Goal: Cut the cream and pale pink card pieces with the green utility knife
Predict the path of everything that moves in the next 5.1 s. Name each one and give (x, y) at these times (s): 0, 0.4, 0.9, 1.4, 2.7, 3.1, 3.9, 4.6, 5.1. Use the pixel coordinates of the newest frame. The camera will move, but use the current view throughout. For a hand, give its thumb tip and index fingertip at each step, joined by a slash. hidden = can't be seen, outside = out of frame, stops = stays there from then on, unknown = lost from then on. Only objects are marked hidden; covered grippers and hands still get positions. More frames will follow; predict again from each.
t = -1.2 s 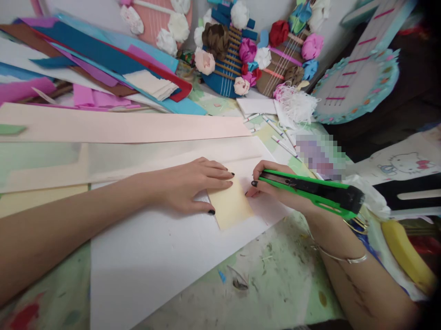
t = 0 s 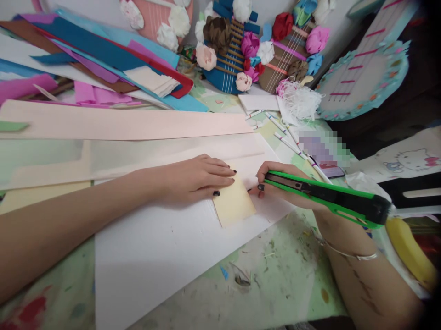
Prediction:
green utility knife: (324, 195) (328, 201) (329, 202) (327, 202) (324, 203) (318, 158) (278, 166) stops
left hand: (219, 193)/(237, 185) (220, 192)/(237, 186) (218, 193)/(236, 186) (219, 196)/(236, 187) (233, 213)/(236, 183) stops
right hand: (261, 186)/(263, 184) (263, 192)/(263, 188) (264, 194)/(259, 189) (264, 196)/(259, 190) (265, 190)/(265, 185) (261, 155)/(251, 148) (243, 158)/(249, 159) stops

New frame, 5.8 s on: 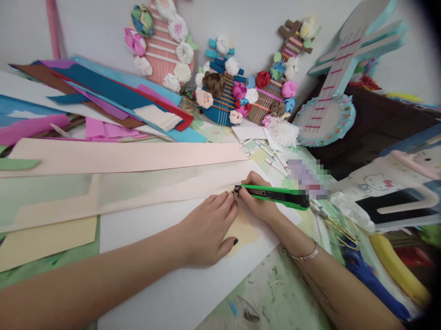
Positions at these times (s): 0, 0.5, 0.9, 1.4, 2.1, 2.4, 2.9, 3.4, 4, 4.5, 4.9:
green utility knife: (273, 194) (274, 196) (275, 196) (276, 196) (278, 197) (277, 197) (280, 209) (280, 212) (282, 215) (286, 220) (286, 223)
right hand: (241, 189)/(248, 190) (243, 189)/(249, 191) (243, 191)/(251, 192) (243, 192)/(251, 193) (244, 193)/(253, 195) (244, 193)/(252, 195) (245, 198)/(253, 199) (246, 201)/(254, 202) (248, 205)/(255, 206) (249, 207)/(256, 208) (250, 210)/(257, 212)

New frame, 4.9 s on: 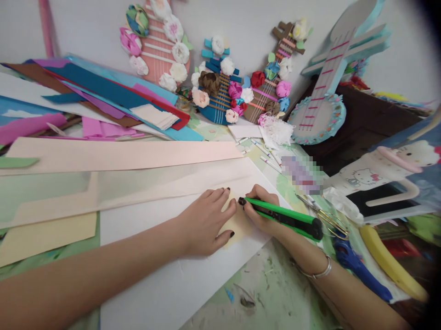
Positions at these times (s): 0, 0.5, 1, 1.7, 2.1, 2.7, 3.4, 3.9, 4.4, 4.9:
green utility knife: (280, 215) (284, 220) (286, 223) (289, 229) (291, 232) (296, 240) (298, 243) (302, 250) (304, 255) (308, 260)
left hand: (233, 233)/(236, 204) (232, 232)/(237, 205) (232, 232)/(238, 206) (232, 232)/(240, 208) (231, 232)/(242, 211) (231, 232)/(242, 212) (231, 232)/(243, 212) (231, 231)/(242, 212) (232, 231)/(247, 220) (232, 231)/(248, 221)
right hand: (246, 205)/(253, 205) (247, 207)/(253, 208) (249, 209)/(256, 211) (251, 213)/(259, 216) (251, 216)/(260, 219) (253, 219)/(261, 222) (256, 222)/(264, 227) (259, 226)/(265, 231) (261, 230)/(266, 234) (262, 234)/(269, 237)

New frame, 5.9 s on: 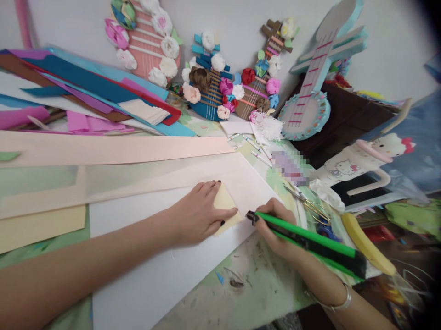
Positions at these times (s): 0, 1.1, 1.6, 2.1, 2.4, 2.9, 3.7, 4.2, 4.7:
green utility knife: (305, 240) (253, 188) (252, 190) (253, 194) (256, 198) (263, 212) (276, 237) (291, 260) (315, 217)
left hand: (223, 219)/(238, 211) (223, 221)/(223, 192) stops
right hand: (256, 217)/(261, 218) (233, 181)/(231, 175) (232, 181)/(231, 176) (232, 186)/(232, 181) (233, 188)/(233, 184) (240, 199)/(239, 195) (250, 217)/(247, 212) (260, 236)/(256, 229) (271, 204)/(276, 192)

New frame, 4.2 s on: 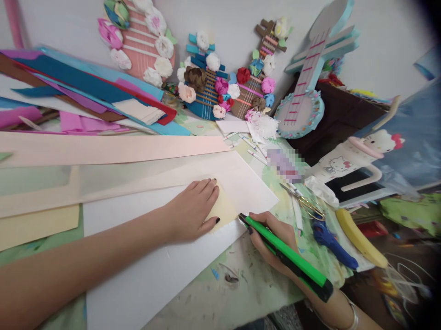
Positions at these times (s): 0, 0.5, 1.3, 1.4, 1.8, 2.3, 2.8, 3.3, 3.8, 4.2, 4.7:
green utility knife: (284, 254) (306, 211) (221, 165) (220, 165) (220, 166) (220, 166) (221, 167) (222, 167) stops
right hand: (254, 232)/(250, 225) (264, 201)/(270, 189) (212, 163)/(216, 169) (210, 164)/(215, 170) (209, 165)/(215, 171) (209, 165)/(216, 171) (208, 167)/(214, 172) (210, 166)/(218, 172) stops

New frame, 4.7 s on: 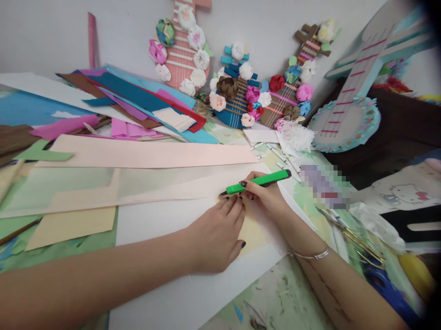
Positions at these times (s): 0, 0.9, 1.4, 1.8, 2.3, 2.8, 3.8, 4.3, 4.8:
green utility knife: (256, 183) (256, 183) (258, 183) (259, 183) (261, 181) (265, 181) (267, 180) stops
right hand: (241, 182)/(247, 189) (243, 181)/(249, 187) (245, 181)/(250, 187) (245, 180)/(251, 187) (248, 180)/(254, 186) (251, 179)/(257, 185) (255, 177)/(261, 184) (257, 177)/(263, 184) (259, 177)/(265, 184)

